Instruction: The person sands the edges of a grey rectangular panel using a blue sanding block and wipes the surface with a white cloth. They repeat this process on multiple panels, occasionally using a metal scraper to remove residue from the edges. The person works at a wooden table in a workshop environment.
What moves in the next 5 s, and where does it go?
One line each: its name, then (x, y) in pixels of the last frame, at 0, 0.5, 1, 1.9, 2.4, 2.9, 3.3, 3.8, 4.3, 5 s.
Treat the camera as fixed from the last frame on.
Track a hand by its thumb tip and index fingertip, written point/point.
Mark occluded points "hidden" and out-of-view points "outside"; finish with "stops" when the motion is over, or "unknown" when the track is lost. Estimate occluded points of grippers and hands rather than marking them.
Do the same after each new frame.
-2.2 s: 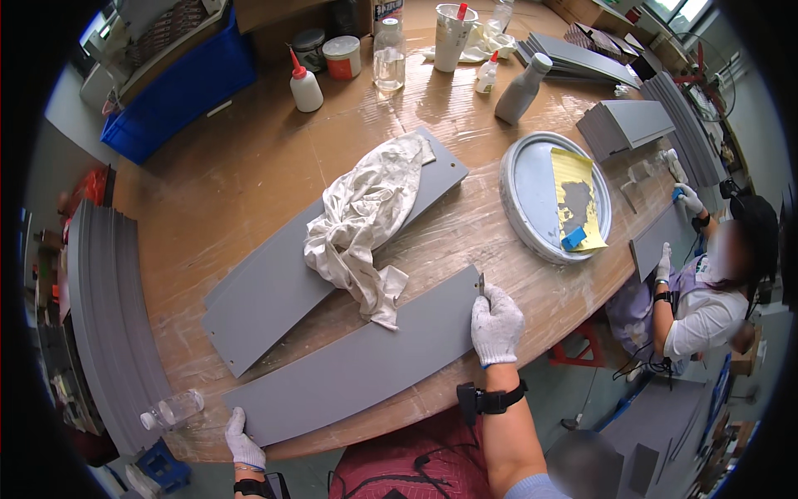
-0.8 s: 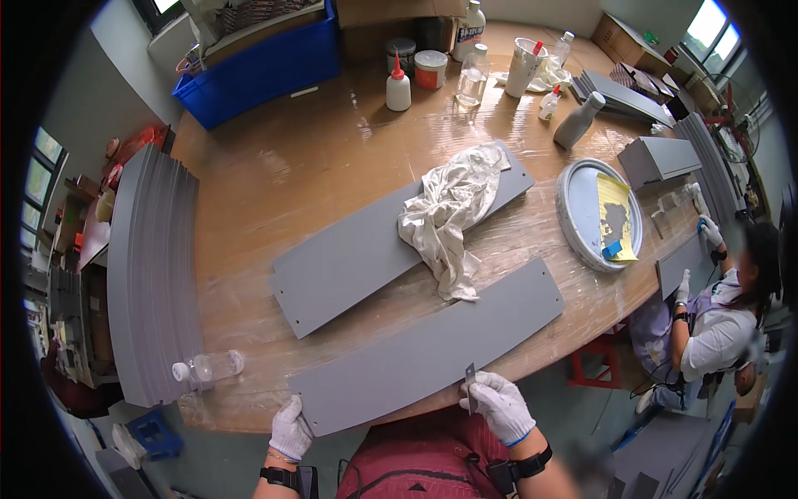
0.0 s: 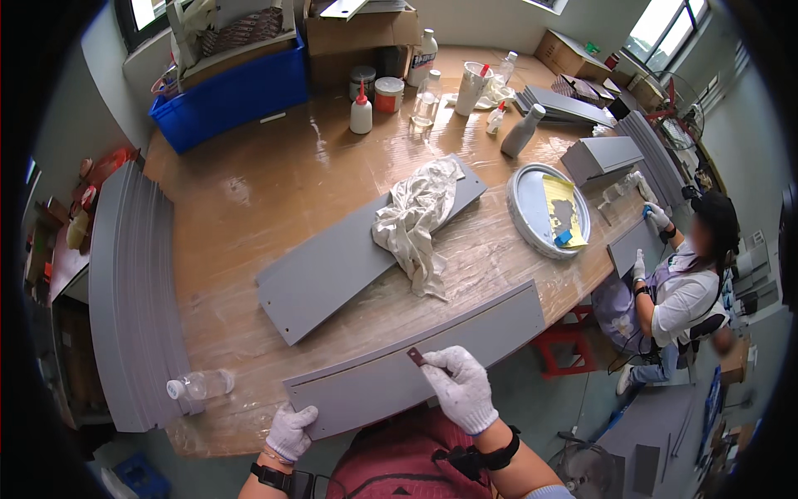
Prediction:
grey rectangular panel with groove: (418, 364) (413, 351) (420, 345) (417, 352) (412, 355) (414, 347) stops
thin metal scraper blade: (419, 359) (422, 331) (416, 322) (482, 282) (472, 299) (343, 352) (314, 388) (320, 403) (327, 418) hidden
left hand: (313, 409)/(316, 391) (298, 406)/(300, 391) (275, 394)/(294, 389) (272, 397)/(291, 391) (262, 404)/(297, 386) (263, 399)/(309, 380) (270, 397)/(310, 376) (267, 398)/(306, 373) (260, 404)/(305, 374) (257, 406)/(303, 375)
right hand: (423, 369)/(423, 360) (436, 337)/(438, 332) (444, 321)/(444, 311) (485, 288)/(486, 277) (451, 316)/(451, 305) (331, 377)/(321, 366) (310, 397)/(295, 387) (304, 387)/(290, 378) (322, 418)/(304, 413) (327, 421)/(313, 414)

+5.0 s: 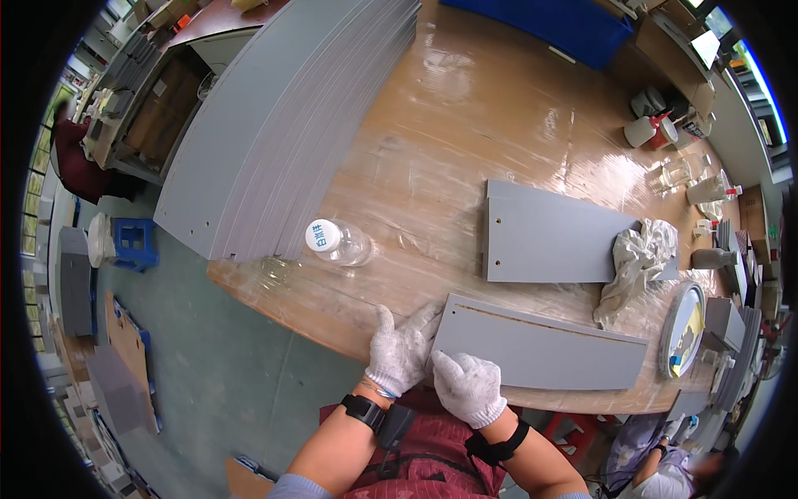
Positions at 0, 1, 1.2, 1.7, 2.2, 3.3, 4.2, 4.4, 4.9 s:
grey rectangular panel with groove: (555, 351) (548, 355) (552, 356) (539, 348) (539, 348) (539, 348) (539, 348) (539, 348) (531, 349)
thin metal scraper blade: hidden (588, 357) (648, 378) hidden hidden (644, 381) stops
white cloth: (638, 262) (638, 262) (638, 262) (638, 261) (657, 370) (555, 480) (557, 365) (604, 367) (566, 362)
clear plastic bottle with white cap: (342, 243) (342, 243) (342, 243) (342, 243) (341, 233) (532, 367) (374, 249) stops
left hand: (375, 300)/(446, 303) (419, 320)/(423, 303) (417, 316)/(419, 299) (360, 305)/(335, 284) (354, 248)/(329, 211) (472, 349)/(473, 326) (359, 273)/(340, 240) (398, 310)/(388, 295) (424, 314)/(412, 312)
right hand: (441, 368)/(437, 353) (597, 370)/(605, 362) (630, 385)/(634, 381) (647, 280)/(665, 262) (671, 395)/(684, 377) outside/(585, 479) (530, 365)/(546, 354) (576, 363)/(582, 362) (557, 355)/(565, 352)

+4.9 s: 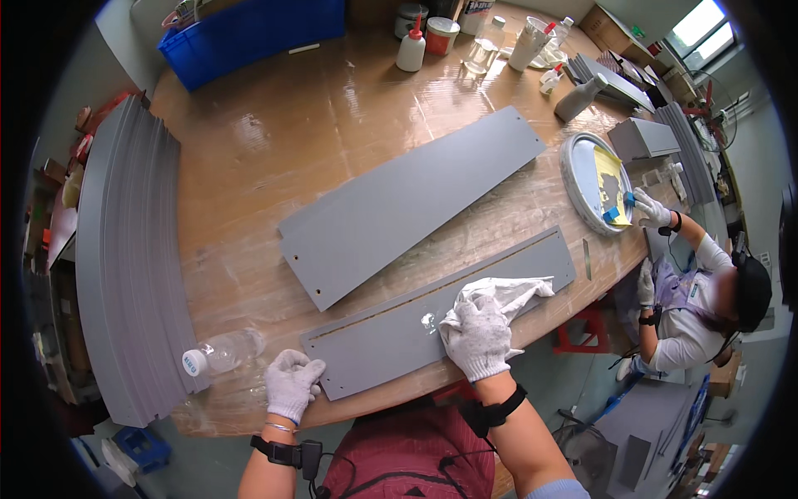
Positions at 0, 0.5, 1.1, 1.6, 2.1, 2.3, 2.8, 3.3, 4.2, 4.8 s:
grey rectangular panel with groove: (443, 319) (444, 319) (450, 319) (473, 308) (467, 315) (466, 315) (462, 316) stops
thin metal scraper blade: (587, 259) (587, 259) (585, 256) (584, 253) (584, 259) (577, 265) (582, 298) (481, 314) (477, 313) (579, 257)
white cloth: (493, 302) (518, 293) (522, 224) (517, 205) stops
left hand: (321, 362)/(310, 367) (321, 360)/(310, 367) (354, 310)/(348, 308) (344, 333)/(335, 313) (322, 360)/(313, 338) stops
right hand: (466, 311)/(473, 302) (503, 288)/(510, 277) (561, 232)/(569, 200) (580, 267)/(587, 264) (587, 275)/(595, 275) (581, 279)/(588, 278) (571, 312)/(571, 303) (485, 323)/(490, 313) (478, 325)/(482, 314) (577, 271)/(587, 263)

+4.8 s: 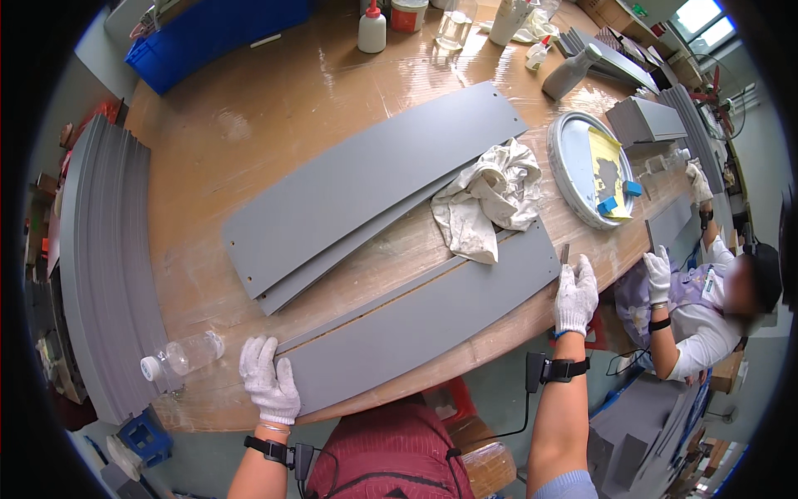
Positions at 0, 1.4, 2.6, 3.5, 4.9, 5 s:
grey rectangular panel with groove: (424, 324) (420, 442) (589, 449) (602, 435) (608, 423) (608, 423)
left hand: (284, 362)/(273, 342) outside outside/(618, 480) (616, 465)/(621, 430) (625, 458)/(623, 430) (623, 456)/(620, 427)
right hand: (563, 270)/(576, 261) (423, 449)/(397, 445) (569, 442)/(566, 435) (589, 439)/(587, 432) (590, 426)/(587, 420) (592, 427)/(588, 420)

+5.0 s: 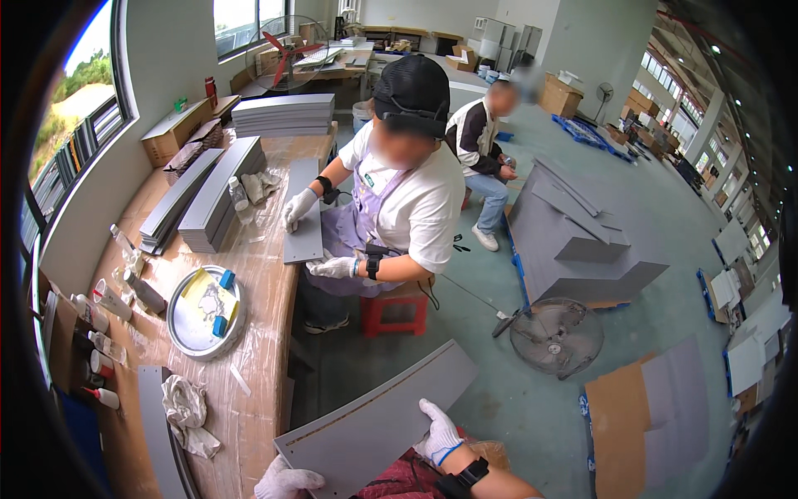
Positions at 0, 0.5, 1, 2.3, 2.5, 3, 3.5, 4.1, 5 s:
grey rectangular panel with groove: (378, 419) (385, 413) (402, 394) (401, 394) (399, 396) (354, 426) (327, 469) outside outside
left hand: (319, 480)/(328, 447) (306, 478)/(314, 445) (317, 471)/(326, 444) (308, 467)/(316, 440) (300, 468)/(307, 440) outside/(264, 486) outside outside unknown
right hand: (421, 401)/(414, 401) (425, 401)/(416, 400) (419, 408)/(412, 399) (413, 415)/(406, 405) (409, 420)/(401, 409) (387, 435)/(377, 423) (362, 471)/(355, 454) (306, 486)/(297, 465) (239, 491)/(226, 463)

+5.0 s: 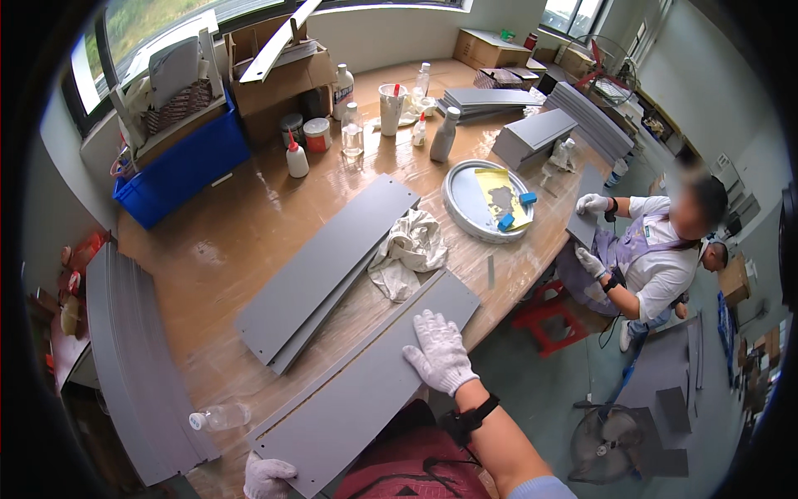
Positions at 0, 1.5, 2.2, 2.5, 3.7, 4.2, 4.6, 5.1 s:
grey rectangular panel with groove: (372, 380) (352, 369) (319, 401) (330, 399) (327, 394) (334, 390) (354, 379) (360, 380)
white cloth: (409, 252) (252, 431) (294, 417) (329, 366) (330, 355) (330, 355) (318, 374) (345, 380)
left hand: (290, 467)/(288, 432) (202, 440)/(235, 403) (216, 457)/(240, 417) (221, 454)/(244, 414) (206, 448)/(228, 409) (206, 445)/(230, 405) (210, 458)/(233, 425) (235, 458)/(244, 437)
right hand: (406, 352)/(419, 319) (285, 460)/(257, 426) (317, 448)/(294, 428) (335, 392)/(326, 371) (507, 493)/(536, 386) (390, 301)/(390, 246) (333, 393)/(319, 369) (362, 391)/(348, 372)

